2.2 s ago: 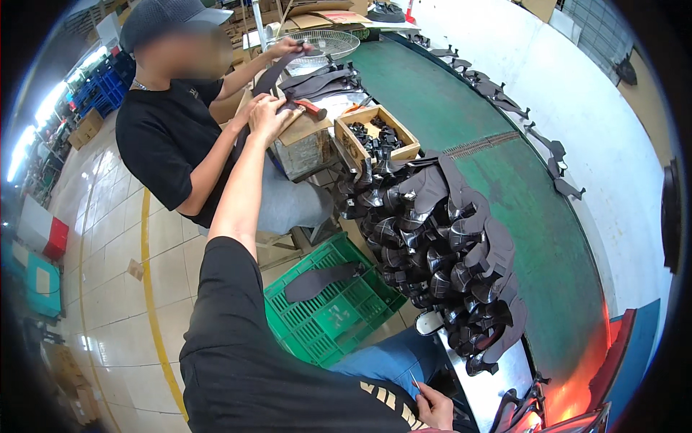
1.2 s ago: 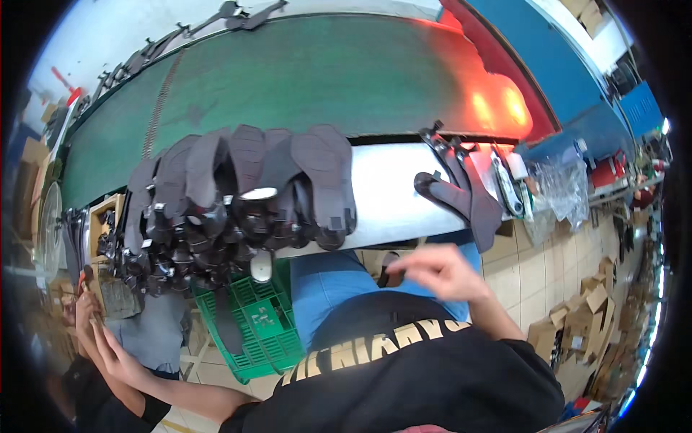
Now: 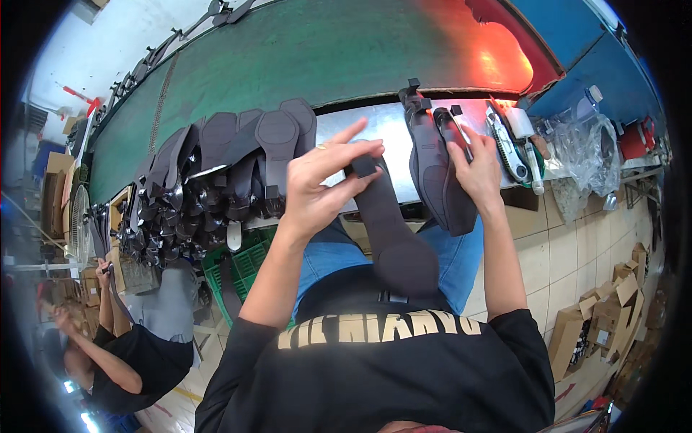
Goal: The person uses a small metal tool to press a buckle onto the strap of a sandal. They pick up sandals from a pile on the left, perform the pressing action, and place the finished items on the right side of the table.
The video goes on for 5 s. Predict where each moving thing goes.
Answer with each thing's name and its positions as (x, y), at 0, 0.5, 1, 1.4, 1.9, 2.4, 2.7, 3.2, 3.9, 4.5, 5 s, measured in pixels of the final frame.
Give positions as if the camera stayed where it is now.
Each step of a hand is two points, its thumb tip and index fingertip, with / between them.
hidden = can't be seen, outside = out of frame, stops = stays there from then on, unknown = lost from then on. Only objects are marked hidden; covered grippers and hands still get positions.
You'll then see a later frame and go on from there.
thin metal hand tool: (463, 135) (435, 199) (397, 198) (387, 224) (388, 230) (390, 234) (384, 246) (386, 242) (400, 165) (346, 107) (343, 133)
dark heeled sandal sole: (391, 233) (402, 256) (367, 251) (369, 272) (371, 292) (369, 297) (363, 291) (371, 302) (380, 193) (348, 163) (325, 144)
dark heeled sandal sole: hidden hidden hidden hidden hidden hidden hidden hidden hidden (117, 269) (248, 256)
left hand: (367, 175)/(374, 142) (384, 199)/(402, 184) (363, 152)/(403, 173) (357, 187)/(389, 222) (372, 218)/(388, 242) (370, 225)/(389, 249) (364, 216)/(386, 245) (369, 232)/(378, 258) (172, 257)/(124, 233) (121, 274)/(96, 237) (224, 216)/(221, 196)
right hand: (455, 146)/(467, 127) (439, 218)/(429, 194) (409, 215)/(417, 162) (397, 239)/(395, 201) (398, 250)/(389, 222) (400, 252)/(392, 226) (393, 261)/(385, 229) (398, 262)/(385, 234) (369, 182)/(382, 192) (337, 140)/(340, 140) (375, 120)/(368, 123)

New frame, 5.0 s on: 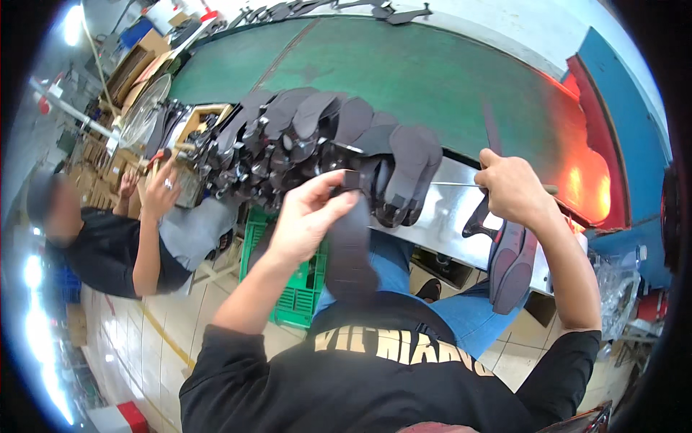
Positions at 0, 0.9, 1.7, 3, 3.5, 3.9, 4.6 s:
thin metal hand tool: (467, 185) (438, 205) (449, 286) (451, 290) (453, 288) (483, 297) (539, 236)
dark heeled sandal sole: (349, 240) (372, 285) (405, 308) (398, 314) (399, 320) (414, 311) (390, 150)
left hand: (351, 195)/(353, 175) (388, 236)/(399, 242) (448, 232)/(458, 280) (442, 257)/(451, 280) (445, 267)/(452, 285) (457, 277)/(467, 269) (404, 183)/(410, 152)
right hand: (496, 190)/(489, 189) (455, 230)/(443, 209) (455, 306)/(464, 269) (453, 310)/(458, 277) (459, 307)/(455, 279) (493, 297)/(480, 277) (525, 251)/(537, 250)

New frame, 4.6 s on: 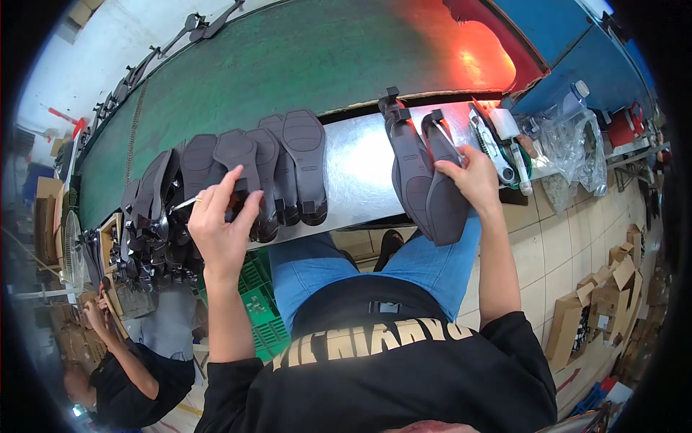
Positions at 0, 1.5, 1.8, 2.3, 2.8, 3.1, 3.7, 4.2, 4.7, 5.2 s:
thin metal hand tool: (449, 141) (397, 214) (412, 226) (360, 268) (359, 268) (362, 268) (368, 269) (364, 275) (365, 274) (445, 199)
dark heeled sandal sole: (238, 168) (277, 165) stops
dark heeled sandal sole: (446, 184) (355, 223) (335, 283) (350, 296) (357, 300) (357, 304) (361, 310) (354, 308) (357, 311) (338, 291)
left hand: (255, 196)/(237, 168) (357, 165)/(383, 154) (334, 223)/(362, 226) (320, 235)/(368, 260) (330, 248)/(365, 264) (346, 259)/(365, 276) (355, 271)/(366, 283) (340, 258)/(363, 284) (352, 270)/(358, 288) (334, 260)/(342, 239)
right hand: (442, 165)/(457, 154) (361, 239)/(375, 234) (406, 251)/(391, 234) (375, 282)/(368, 241) (373, 284)/(363, 250) (376, 287)/(364, 258) (381, 286)/(367, 263) (374, 291)/(363, 262) (380, 288)/(364, 265) (444, 218)/(430, 211)

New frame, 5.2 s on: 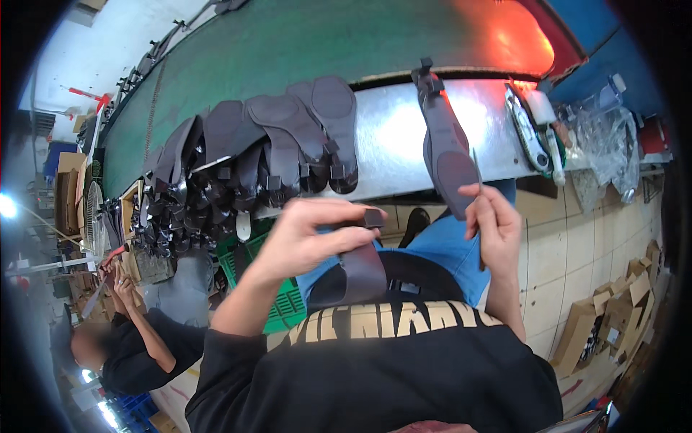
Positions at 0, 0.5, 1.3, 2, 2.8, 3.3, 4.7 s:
thin metal hand tool: (478, 179) (456, 120) (418, 233) (429, 216) (406, 235) (419, 229) (475, 187)
dark heeled sandal sole: (359, 265) (270, 128) (278, 120) stops
dark heeled sandal sole: (447, 143) (448, 144) (398, 225) (386, 258) (379, 273) (381, 276) (251, 134)
dark heeled sandal sole: (428, 149) (428, 149) (428, 149) (428, 149) (428, 149) (428, 149) (437, 217)
left hand: (357, 231)/(368, 210) (263, 165)/(240, 149) (415, 188)/(431, 160) (395, 215)/(416, 201) (392, 230)/(411, 237) (397, 238)/(405, 252) (406, 144)/(405, 118)
right hand: (476, 198)/(462, 189) (448, 169)/(472, 144) (389, 254)/(398, 240) (437, 238)/(428, 204) (419, 249)/(407, 220) (432, 239)/(416, 220) (456, 217)/(443, 201)

